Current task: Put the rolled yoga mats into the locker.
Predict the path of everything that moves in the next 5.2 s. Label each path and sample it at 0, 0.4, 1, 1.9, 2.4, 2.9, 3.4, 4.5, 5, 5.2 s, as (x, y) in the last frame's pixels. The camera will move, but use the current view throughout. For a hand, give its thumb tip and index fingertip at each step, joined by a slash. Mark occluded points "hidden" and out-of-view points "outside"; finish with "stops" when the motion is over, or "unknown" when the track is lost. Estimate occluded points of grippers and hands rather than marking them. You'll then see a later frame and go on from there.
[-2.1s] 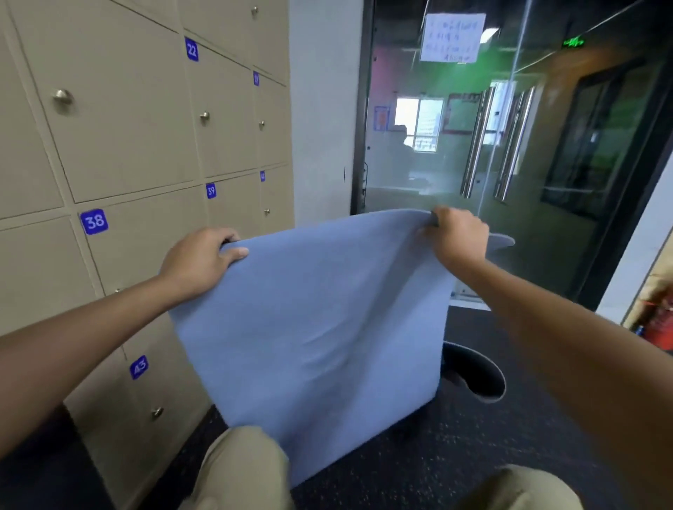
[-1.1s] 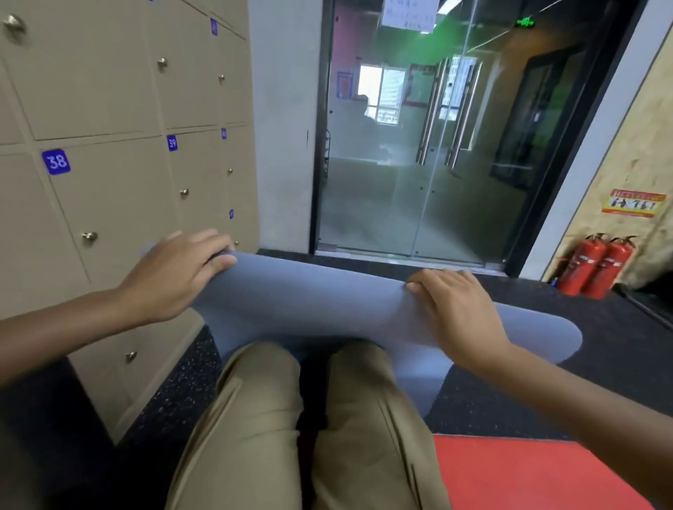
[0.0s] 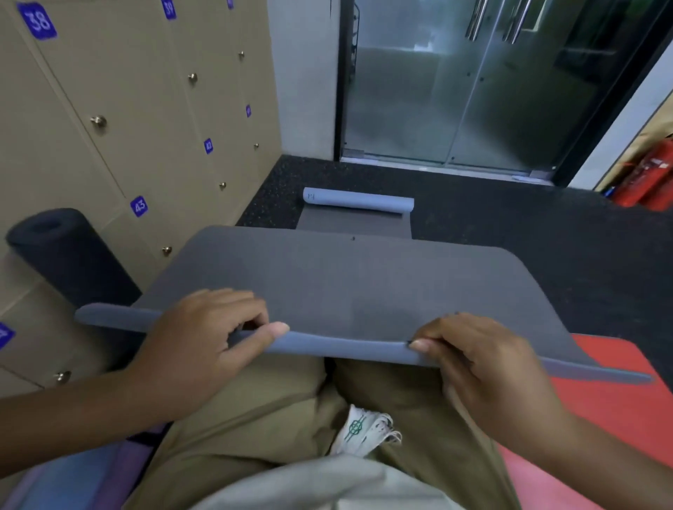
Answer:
blue and gray yoga mat: (352, 286) (348, 305) (349, 304) (350, 295) (350, 289) (349, 284) (347, 282) (357, 268) (355, 256) (355, 249)
left hand: (282, 323)/(249, 343) (280, 370)/(249, 387) (290, 353)/(274, 364) (299, 359)/(270, 350) (300, 334)/(279, 350) (307, 335)/(286, 329) (306, 347)/(289, 332) (319, 297)/(306, 309) (320, 311)/(304, 300) (320, 291)/(308, 295)
right hand: (425, 337)/(418, 348) (396, 378)/(402, 384) (398, 367)/(408, 365) (392, 363)/(410, 363) (386, 345)/(413, 339) (384, 332)/(412, 324) (384, 328)/(404, 331) (393, 314)/(411, 314) (392, 298)/(408, 295) (393, 288)/(409, 294)

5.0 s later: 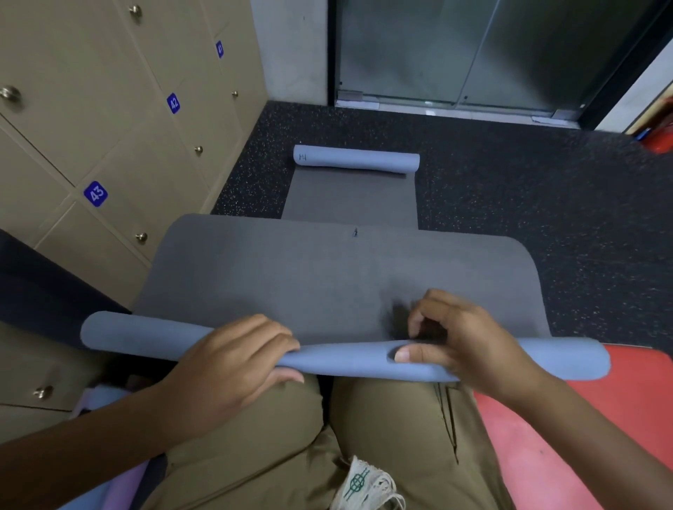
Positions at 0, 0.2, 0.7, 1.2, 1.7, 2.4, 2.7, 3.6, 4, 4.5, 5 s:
blue and gray yoga mat: (349, 289) (349, 279) (343, 275) (330, 260) (327, 244) (347, 231) (360, 234) (385, 238) (389, 226) (386, 212) (394, 206)
left hand: (305, 370)/(286, 348) (303, 347)/(290, 343) (308, 320)/(293, 320) (305, 322)/(285, 297) (303, 274)/(285, 284) (337, 276)/(311, 259) (351, 253)/(326, 258) (376, 256)/(355, 229) (375, 225)/(362, 228) (380, 227)/(366, 189) (385, 206)/(362, 198)
right hand: (396, 355)/(417, 338) (398, 337)/(418, 333) (383, 337)/(405, 324) (375, 302)/(399, 292) (363, 291)/(388, 286) (376, 248)/(392, 254) (390, 247)/(397, 250) (401, 229)/(411, 226) (404, 242)/(416, 219) (412, 198)/(414, 214) (423, 203)/(436, 207)

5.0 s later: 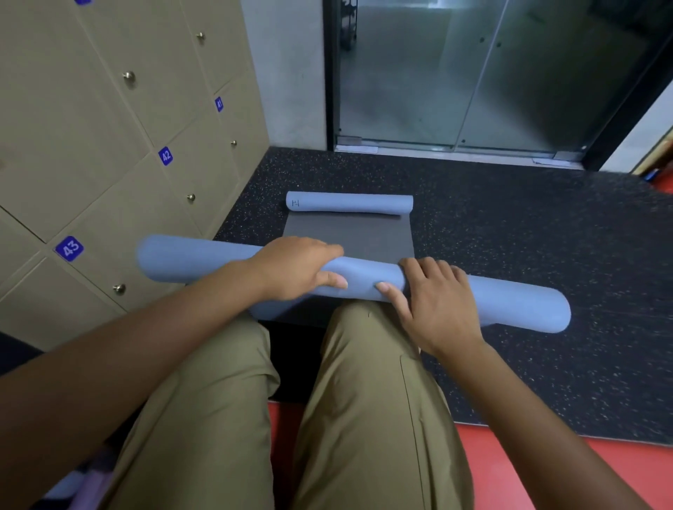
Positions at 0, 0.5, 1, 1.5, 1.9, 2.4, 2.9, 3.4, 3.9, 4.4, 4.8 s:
blue and gray yoga mat: (357, 279) (360, 265) (360, 264) (351, 216) (341, 98) (225, 6) outside outside outside outside outside
left hand: (346, 280)/(323, 269) (337, 294)/(324, 243) (341, 274)/(324, 240) (325, 211)/(304, 183) (290, 59)/outside unknown
right hand: (387, 278)/(408, 278) (386, 253)/(408, 281) (385, 265)/(407, 258) (383, 227)/(402, 175) (400, 78)/outside unknown

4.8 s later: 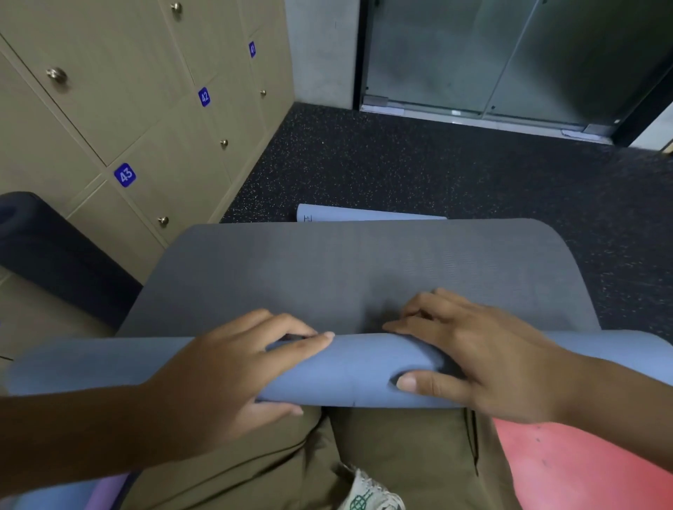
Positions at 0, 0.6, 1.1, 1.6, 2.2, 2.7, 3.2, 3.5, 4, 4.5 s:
blue and gray yoga mat: (352, 347) (356, 314) (347, 295) (348, 278) (353, 253) (358, 242) (354, 226) (357, 219) (354, 206) (353, 203)
left hand: (301, 412)/(325, 333) (312, 343)/(332, 281) (312, 356)/(320, 295) (318, 297)/(333, 256) (321, 297)/(327, 232) (324, 267)/(337, 217) (331, 264)/(323, 198) (332, 244)/(319, 197) (337, 220)/(328, 181) (340, 225)/(330, 184)
right hand: (399, 378)/(383, 331) (411, 288)/(424, 309) (386, 257)/(401, 283) (394, 287)/(408, 260) (380, 222)/(396, 245) (384, 253)/(402, 219) (378, 203)/(392, 214) (380, 199)/(398, 205) (383, 179)/(411, 200) (369, 168)/(395, 195)

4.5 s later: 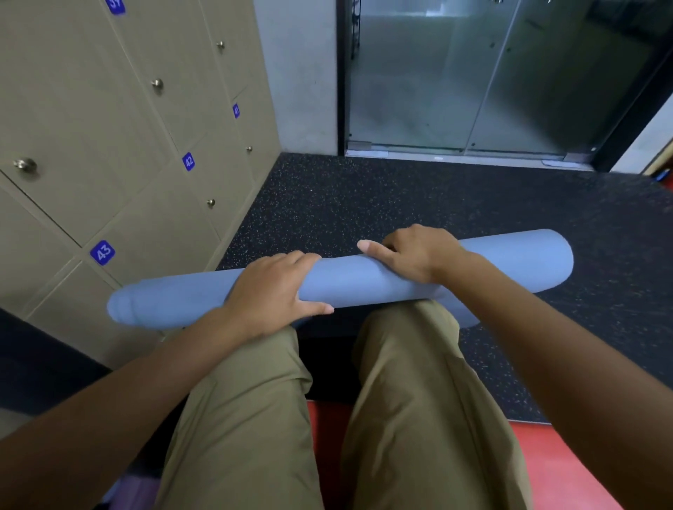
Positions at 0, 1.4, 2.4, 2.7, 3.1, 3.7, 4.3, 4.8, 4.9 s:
blue and gray yoga mat: (347, 281) (351, 247) (383, 123) (345, 443) outside outside (363, 486) (360, 456) (358, 445)
left hand: (334, 311)/(319, 260) (331, 265)/(315, 221) (254, 172)/outside outside/(205, 343) outside outside/(336, 485) outside/(349, 424) outside/(333, 403) outside/(329, 404)
right hand: (361, 244)/(392, 266) (383, 262)/(391, 206) (521, 146)/outside outside/(495, 282) outside/(445, 478) outside/(404, 486) outside/(405, 432) (419, 449)/(401, 399) (415, 421)/(402, 393)

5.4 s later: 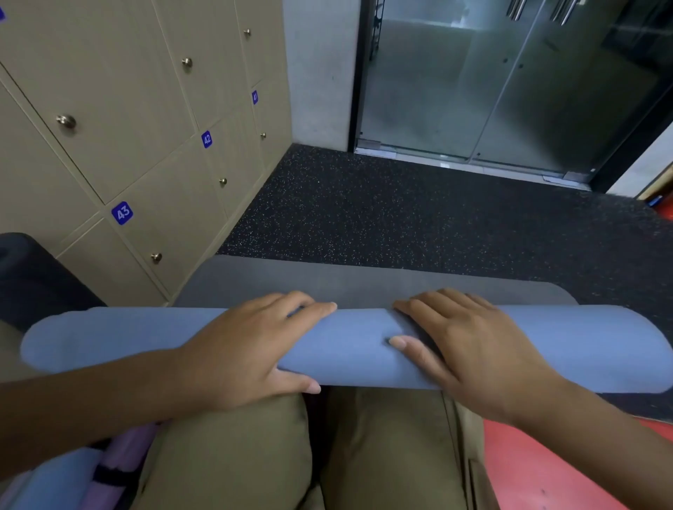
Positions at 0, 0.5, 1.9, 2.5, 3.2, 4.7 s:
blue and gray yoga mat: (352, 341) (347, 319) (341, 277) (349, 261) (349, 247) outside
left hand: (324, 388)/(336, 304) (324, 353)/(329, 287) (324, 325)/(322, 245) (328, 287)/(335, 238) (317, 289)/(317, 216) outside
right hand: (396, 333)/(401, 313) (387, 309)/(394, 297) (388, 234)/(407, 260) (389, 237)/(398, 238) (372, 208)/(383, 224) outside

